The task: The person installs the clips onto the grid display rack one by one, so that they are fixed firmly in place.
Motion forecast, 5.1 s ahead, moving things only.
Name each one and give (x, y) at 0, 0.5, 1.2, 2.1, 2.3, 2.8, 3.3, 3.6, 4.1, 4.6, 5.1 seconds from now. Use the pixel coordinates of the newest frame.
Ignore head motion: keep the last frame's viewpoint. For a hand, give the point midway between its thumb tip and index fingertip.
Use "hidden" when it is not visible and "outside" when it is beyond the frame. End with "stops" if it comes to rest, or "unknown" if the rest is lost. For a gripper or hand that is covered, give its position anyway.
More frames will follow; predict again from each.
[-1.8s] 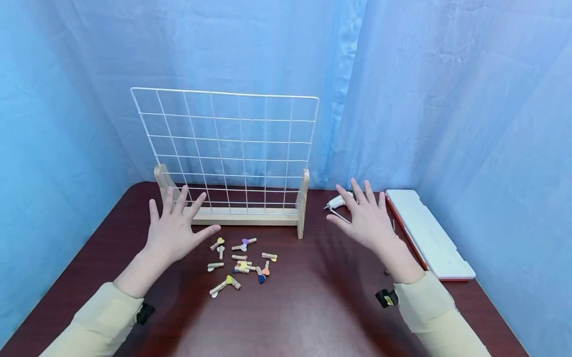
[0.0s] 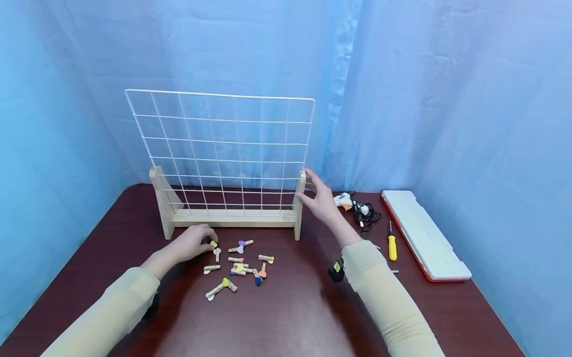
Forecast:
yellow heart wooden clip: (213, 245) (203, 233) (144, 176) (149, 166) stops
white heart wooden clip: (212, 269) (212, 269) (212, 269) (212, 269) (212, 269) (212, 269) (212, 269) (213, 267) (209, 251) (183, 206) (146, 160)
left hand: (222, 243) (211, 230) (148, 173) (152, 161) (153, 162) (206, 216) (216, 269) (216, 269) (213, 248) (186, 201) (143, 154)

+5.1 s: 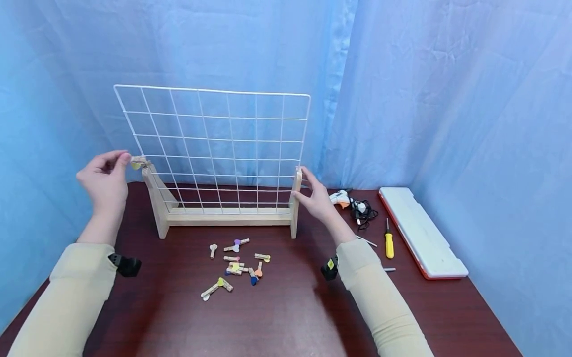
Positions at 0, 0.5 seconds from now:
left hand: (134, 152) (128, 141)

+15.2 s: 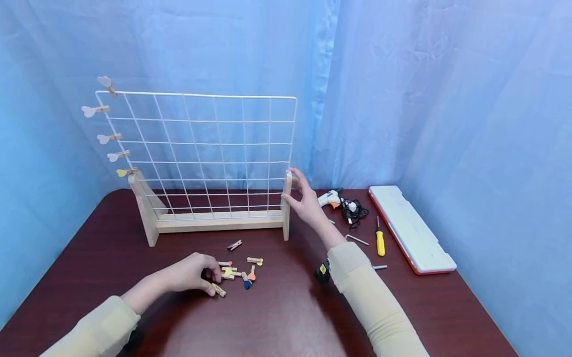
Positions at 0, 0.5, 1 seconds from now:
yellow heart wooden clip: (218, 290) (218, 284) (210, 231)
left hand: (224, 285) (222, 280) (214, 227)

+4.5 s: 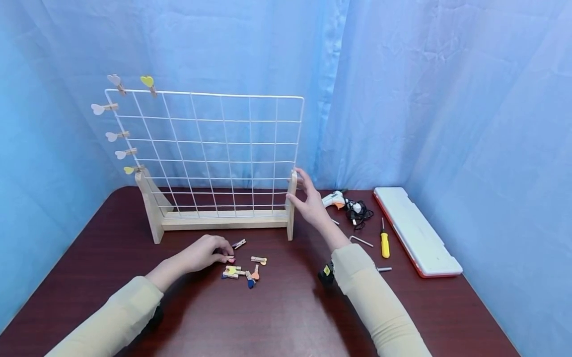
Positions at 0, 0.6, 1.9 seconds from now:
pink heart wooden clip: (229, 259) (226, 218) (167, 72)
left hand: (236, 255) (236, 220) (178, 66)

